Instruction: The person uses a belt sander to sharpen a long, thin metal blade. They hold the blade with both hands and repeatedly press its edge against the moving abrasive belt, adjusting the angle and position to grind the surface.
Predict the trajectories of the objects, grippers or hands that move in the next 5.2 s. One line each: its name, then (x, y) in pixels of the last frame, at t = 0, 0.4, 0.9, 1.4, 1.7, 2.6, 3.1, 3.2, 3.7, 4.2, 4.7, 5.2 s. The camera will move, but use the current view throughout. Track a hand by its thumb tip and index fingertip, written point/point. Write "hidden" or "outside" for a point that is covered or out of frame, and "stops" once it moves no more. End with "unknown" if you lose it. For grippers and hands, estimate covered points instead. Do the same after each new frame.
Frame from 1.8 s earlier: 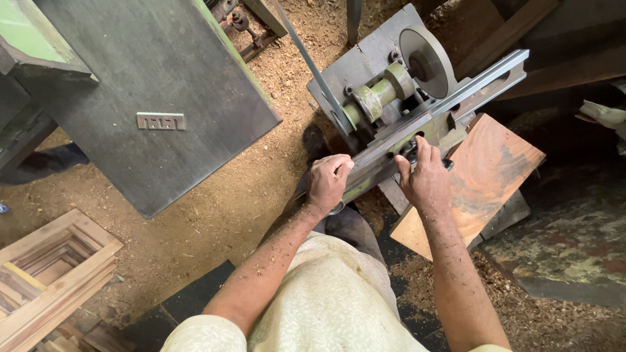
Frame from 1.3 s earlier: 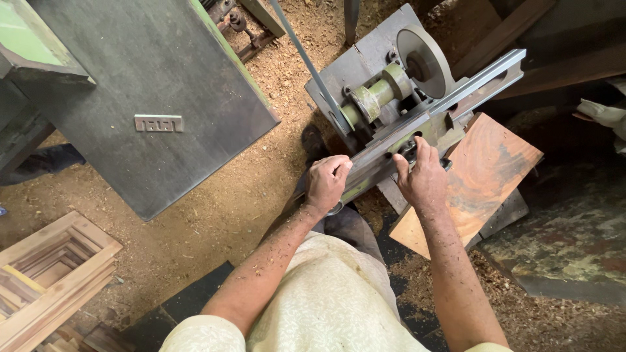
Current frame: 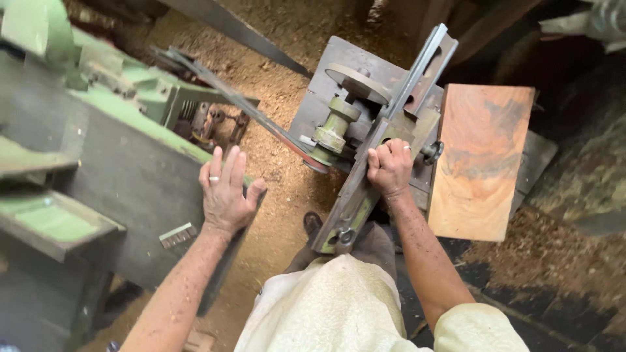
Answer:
green sliding carriage with clamped blade: (372, 174) (366, 184) (359, 204) (371, 206) (356, 210) (366, 197) (385, 163) (385, 165) (386, 160) (392, 168) (425, 146) (412, 147)
left hand: (261, 182)/(241, 155) (265, 180)/(248, 149) (264, 181)/(237, 152) (270, 183)/(244, 154) (268, 185)/(245, 154) (268, 185)/(248, 155) (264, 178)/(235, 149) (264, 179)/(235, 150) (262, 178)/(238, 149) (274, 176)/(249, 145) (278, 127)/(262, 114) (293, 56)/(289, 69)
right hand: (370, 150)/(377, 156) (386, 135)/(386, 145) (345, 280)/(346, 290) (345, 224)/(348, 230) (334, 234)/(340, 236) (350, 218)/(348, 224) (369, 190)/(368, 203) (372, 186)/(371, 199) (372, 185)/(372, 197) (373, 186)/(374, 196) (394, 171)/(392, 186) (388, 180)/(387, 194)

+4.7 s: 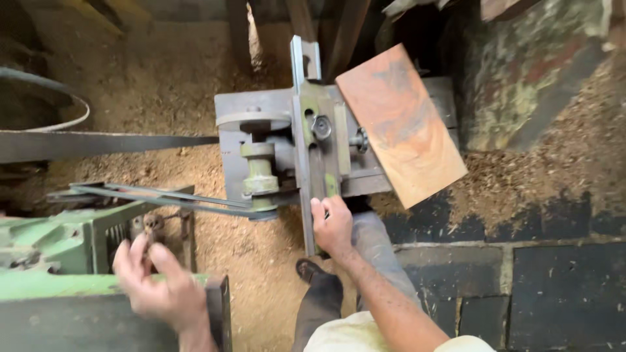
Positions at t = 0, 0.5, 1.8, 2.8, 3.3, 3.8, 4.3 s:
green sliding carriage with clamped blade: (320, 168) (308, 177) (306, 158) (306, 158) (306, 160) (296, 131) (306, 105)
black feed adjustment knob: (361, 141) (361, 141) (361, 141) (353, 146) (332, 156) (332, 156) (338, 138)
left hand: (154, 248)/(130, 246) (137, 165)/(145, 176) (168, 151)/(171, 161) (174, 153)/(173, 159) (176, 174)/(177, 177) (230, 263)/(211, 265) (231, 261)/(212, 264)
right hand: (312, 201)/(320, 213) (311, 213)/(319, 224) (363, 98)/(373, 87) (355, 137)/(362, 129) (302, 199)/(308, 178) (295, 163)/(299, 148) (337, 121)/(344, 124)

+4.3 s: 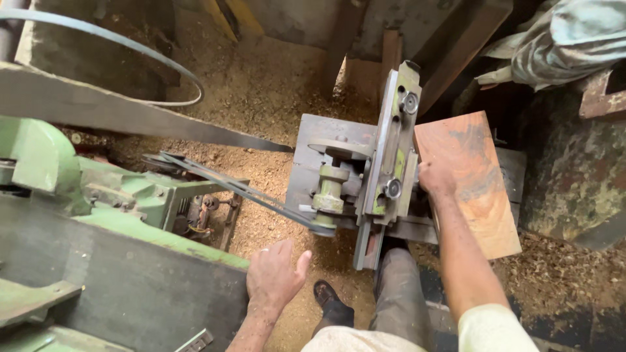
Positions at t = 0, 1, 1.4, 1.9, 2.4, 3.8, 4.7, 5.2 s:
green sliding carriage with clamped blade: (395, 140) (395, 140) (391, 138) (383, 195) (383, 195) (389, 159) (389, 144) (382, 177)
black feed adjustment knob: (422, 177) (427, 184) (422, 191) (422, 191) (421, 185) stops
right hand: (422, 162)/(426, 166) (432, 172)/(431, 171) (381, 168)/(384, 178) (394, 213)/(392, 221) (422, 166)/(423, 166) (379, 182)/(385, 169) (379, 176)/(382, 184) (369, 214)/(374, 221)

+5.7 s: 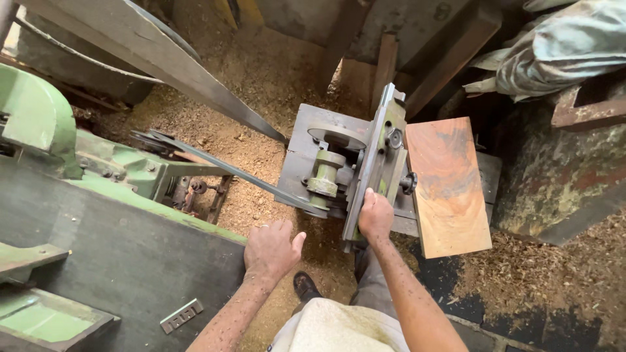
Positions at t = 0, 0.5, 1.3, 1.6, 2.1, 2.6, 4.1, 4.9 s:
green sliding carriage with clamped blade: (378, 168) (384, 146) (394, 132) (394, 132) (389, 141) (389, 144) (390, 156) (387, 165)
right hand: (370, 189)/(366, 204) (379, 164)/(375, 179) (417, 168)/(411, 171) (419, 162)/(425, 165) (377, 166)/(380, 174) (376, 171)/(378, 179) (373, 190)/(377, 196) (369, 198)/(374, 203)

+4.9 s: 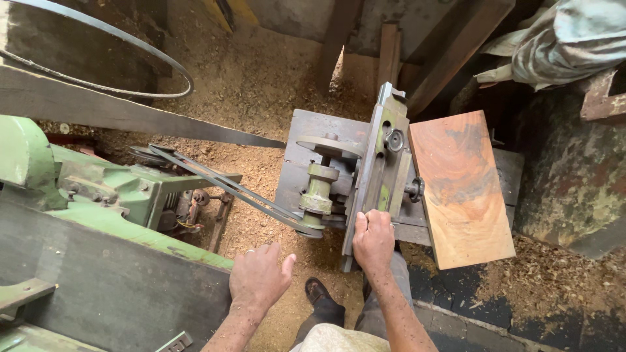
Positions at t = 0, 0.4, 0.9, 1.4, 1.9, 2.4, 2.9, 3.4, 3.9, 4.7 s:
green sliding carriage with clamped blade: (380, 176) (380, 182) (374, 183) (375, 180) (375, 174) (375, 169) (377, 154) (378, 146) (379, 140) (379, 138)
right hand: (360, 215)/(366, 220) (358, 222)/(365, 226) (363, 206)/(381, 193) (363, 201)/(381, 188) (363, 197)/(381, 184) (365, 189)/(382, 177) (365, 183)/(384, 171) (368, 175)/(386, 163) (370, 168)/(389, 156) (373, 171)/(375, 179)

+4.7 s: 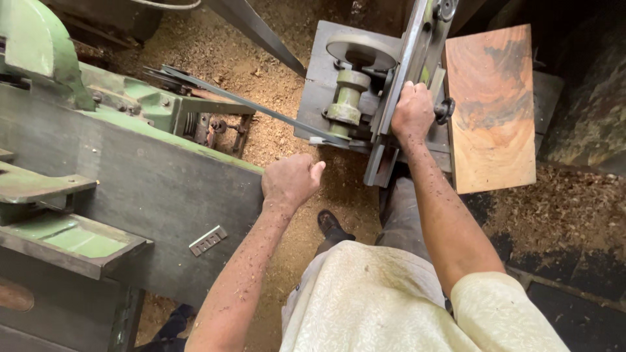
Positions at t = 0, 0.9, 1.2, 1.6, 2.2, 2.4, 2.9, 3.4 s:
green sliding carriage with clamped blade: (417, 49) (411, 95) (412, 92) (412, 82) (417, 69) (420, 62) (423, 45) (427, 51)
right hand: (410, 81)/(410, 92) (396, 124)/(396, 140) (402, 116)/(397, 134) (404, 111)/(404, 124) (409, 97)/(409, 112) (413, 91)/(411, 105) (419, 73)/(418, 88) (445, 91)/(442, 99)

